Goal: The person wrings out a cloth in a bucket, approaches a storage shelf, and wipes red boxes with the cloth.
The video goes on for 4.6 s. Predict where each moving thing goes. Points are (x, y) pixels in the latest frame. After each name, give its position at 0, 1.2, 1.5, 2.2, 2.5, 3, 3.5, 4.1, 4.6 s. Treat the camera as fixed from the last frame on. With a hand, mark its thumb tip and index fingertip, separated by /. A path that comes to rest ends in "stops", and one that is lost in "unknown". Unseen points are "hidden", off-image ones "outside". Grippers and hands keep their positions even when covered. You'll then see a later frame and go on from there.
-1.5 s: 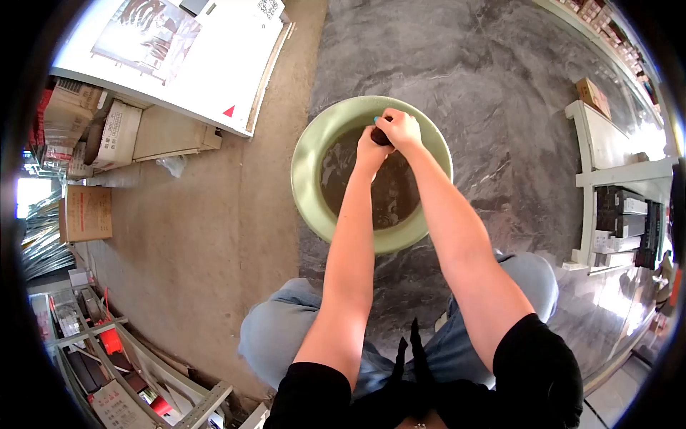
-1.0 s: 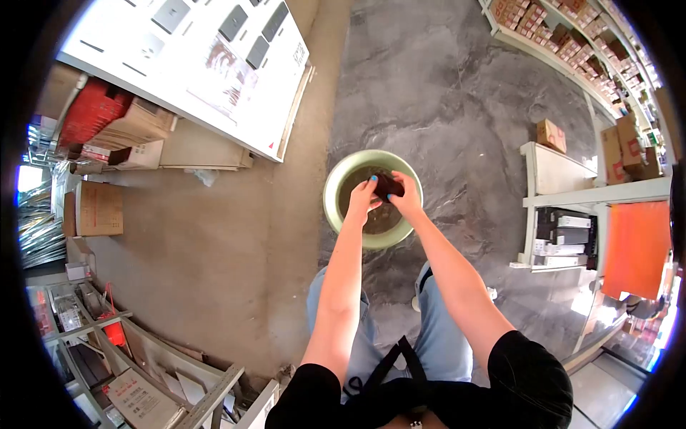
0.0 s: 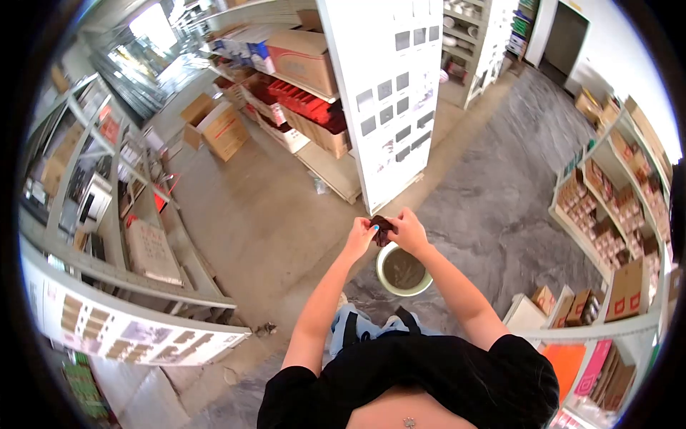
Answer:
dark brown cloth: (381, 230) (233, 227) (219, 224) (220, 183) (227, 184) (210, 199) (185, 200) (186, 189) (188, 170)
left hand: (375, 225)/(370, 221) (224, 226)/(223, 215) (213, 223)/(214, 226) (215, 175)/(219, 175) (220, 180)/(226, 186) (202, 201)/(205, 203) (173, 214)/(173, 216) (175, 192)/(171, 188) (179, 174)/(179, 171)
right hand: (391, 231)/(388, 218) (239, 225)/(239, 214) (225, 217)/(223, 209) (224, 176)/(225, 180) (223, 174)/(223, 176) (205, 182)/(207, 185) (187, 180)/(189, 183) (193, 170)/(193, 175) (193, 157)/(194, 156)

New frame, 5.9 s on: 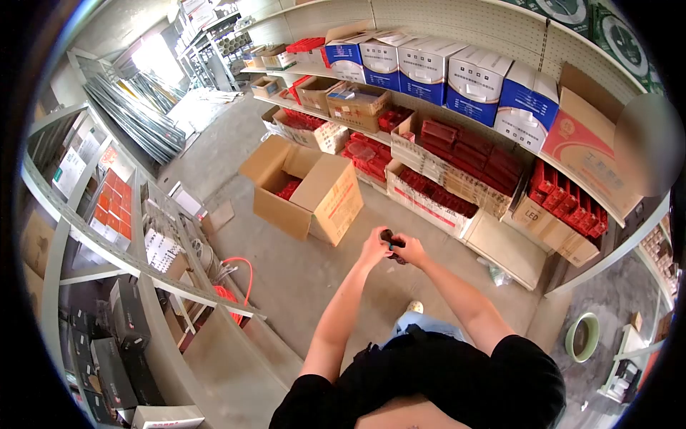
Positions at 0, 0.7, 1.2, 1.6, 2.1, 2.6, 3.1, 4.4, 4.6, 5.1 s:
dark brown cloth: (393, 247) (421, 195) (414, 194) (405, 194) (410, 191) (412, 184) (415, 178) (389, 175) (390, 178) (423, 170)
left hand: (386, 241)/(387, 230) (414, 191)/(413, 182) (407, 190)/(415, 185) (400, 192)/(410, 186) (409, 186)/(412, 179) (411, 179)/(417, 171) (417, 157)/(419, 147) (382, 171)/(385, 164) (390, 173)/(394, 165) (413, 162)/(424, 159)
right hand: (390, 248)/(392, 238) (428, 190)/(424, 185) (427, 189)/(423, 184) (423, 187)/(417, 184) (422, 187)/(426, 184) (427, 179)/(432, 178) (431, 179)/(432, 176) (387, 182)/(399, 177) (387, 181)/(399, 169) (428, 162)/(429, 160)

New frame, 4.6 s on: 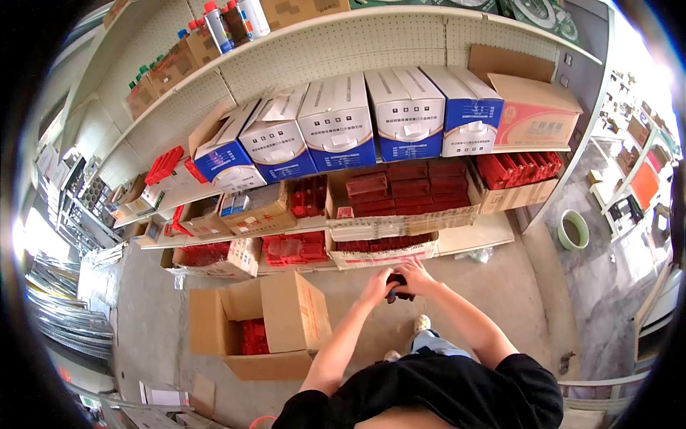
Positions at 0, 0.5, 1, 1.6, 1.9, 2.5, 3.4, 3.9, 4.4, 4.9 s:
dark brown cloth: (398, 287) (422, 254) (427, 243) (431, 234) (429, 225) (425, 219) (447, 202) (449, 203) (447, 201) (444, 199)
left hand: (395, 282)/(393, 273) (407, 253)/(416, 242) (416, 239)/(415, 230) (422, 229)/(415, 221) (418, 214)/(416, 212) (393, 211)/(392, 211) (414, 195)/(412, 197) (396, 186)/(392, 185) (389, 177)/(382, 177) (393, 182)/(391, 185)
right hand: (395, 291)/(395, 270) (419, 242)/(414, 237) (420, 229)/(420, 229) (427, 231)/(426, 223) (427, 217)/(425, 215) (423, 206)/(423, 208) (445, 187)/(447, 187) (449, 187)/(450, 189) (447, 189)/(449, 189) (442, 191)/(446, 189)

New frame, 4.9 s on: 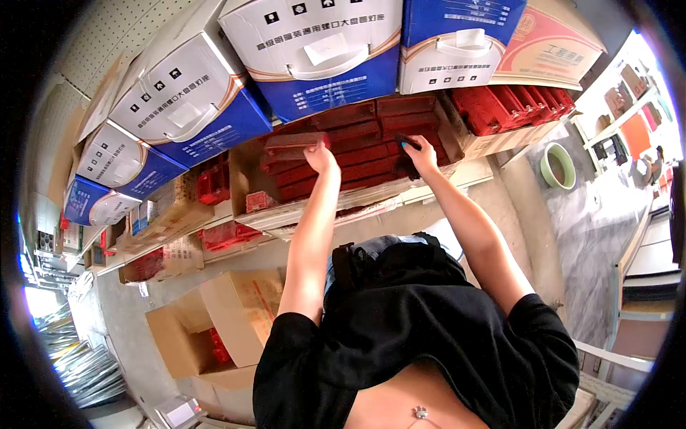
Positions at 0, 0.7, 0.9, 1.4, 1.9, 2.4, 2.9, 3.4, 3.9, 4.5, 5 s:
dark brown cloth: (407, 157) (373, 166) (363, 167) (347, 176) (369, 179) (346, 176) (363, 175) (376, 174) (360, 182) (367, 178) (365, 186)
red plastic box: (297, 144) (356, 161) (359, 164) (359, 164) (361, 167) (363, 165) (360, 171) (361, 166) (362, 166) (364, 166) (361, 173)
left hand: (319, 141)/(316, 146) (357, 184)/(343, 174) (357, 186)/(344, 172) (357, 190)/(339, 180) (358, 190)/(340, 178) (356, 193)/(341, 181) (359, 191)/(343, 180) (357, 189)/(340, 179) (358, 193)/(340, 181) (362, 194)/(347, 182) (355, 199)/(337, 180)
right hand: (403, 145)/(408, 139) (369, 159)/(369, 148) (366, 170)/(359, 158) (353, 175)/(345, 168) (374, 181)/(363, 178) (352, 179)/(344, 174) (364, 177)/(357, 172) (374, 173)/(366, 166) (360, 185)/(353, 175) (368, 179)/(360, 168) (368, 185)/(360, 177)

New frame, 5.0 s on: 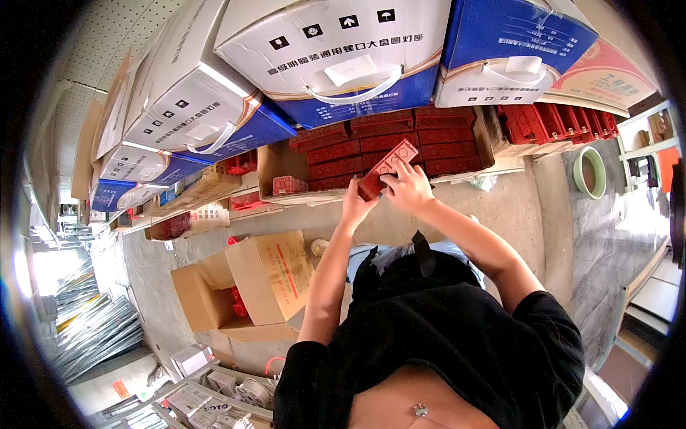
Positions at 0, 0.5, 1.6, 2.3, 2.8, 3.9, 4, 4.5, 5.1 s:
dark brown cloth: (389, 188) (402, 182) (363, 187) (371, 185) (387, 195) (384, 179) (379, 179) (398, 176) (376, 174)
left hand: (379, 195)/(362, 174) (363, 200)/(359, 177) (367, 195)/(351, 183) (371, 192)/(353, 179) (370, 193)/(353, 176) (374, 188)/(355, 176) (374, 191)/(356, 179) (372, 188)/(354, 176) (374, 190)/(354, 174)
right hand: (392, 187)/(385, 178) (401, 187)/(397, 175) (363, 187)/(362, 181) (371, 183)/(367, 177) (386, 200)/(382, 194) (385, 185)/(383, 178) (380, 182)/(380, 176) (400, 189)/(398, 183) (375, 176)/(371, 170)

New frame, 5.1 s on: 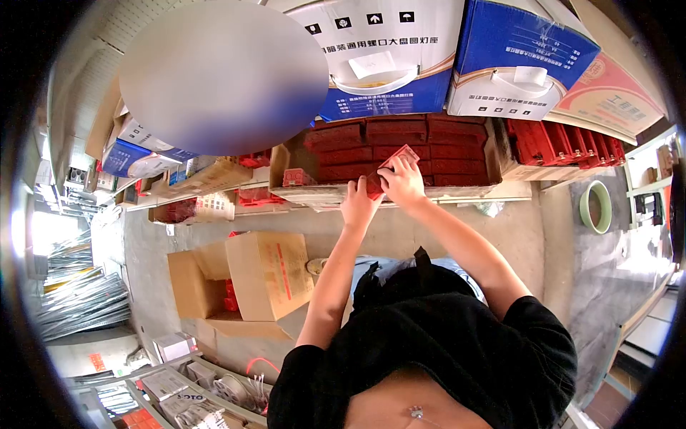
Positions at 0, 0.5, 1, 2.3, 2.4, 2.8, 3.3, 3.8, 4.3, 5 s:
dark brown cloth: (385, 177) (404, 173) (400, 180) (392, 172) (393, 173) (400, 174) (408, 177) (403, 170) (424, 187) (396, 175)
right hand: (383, 179)/(381, 172) (404, 175)/(402, 166) (400, 186)/(397, 180) (392, 178)/(390, 173) (394, 178)/(392, 174) (404, 175)/(403, 169) (409, 179)/(408, 172) (405, 174)/(403, 168) (420, 181)/(416, 175) (397, 177)/(397, 171)

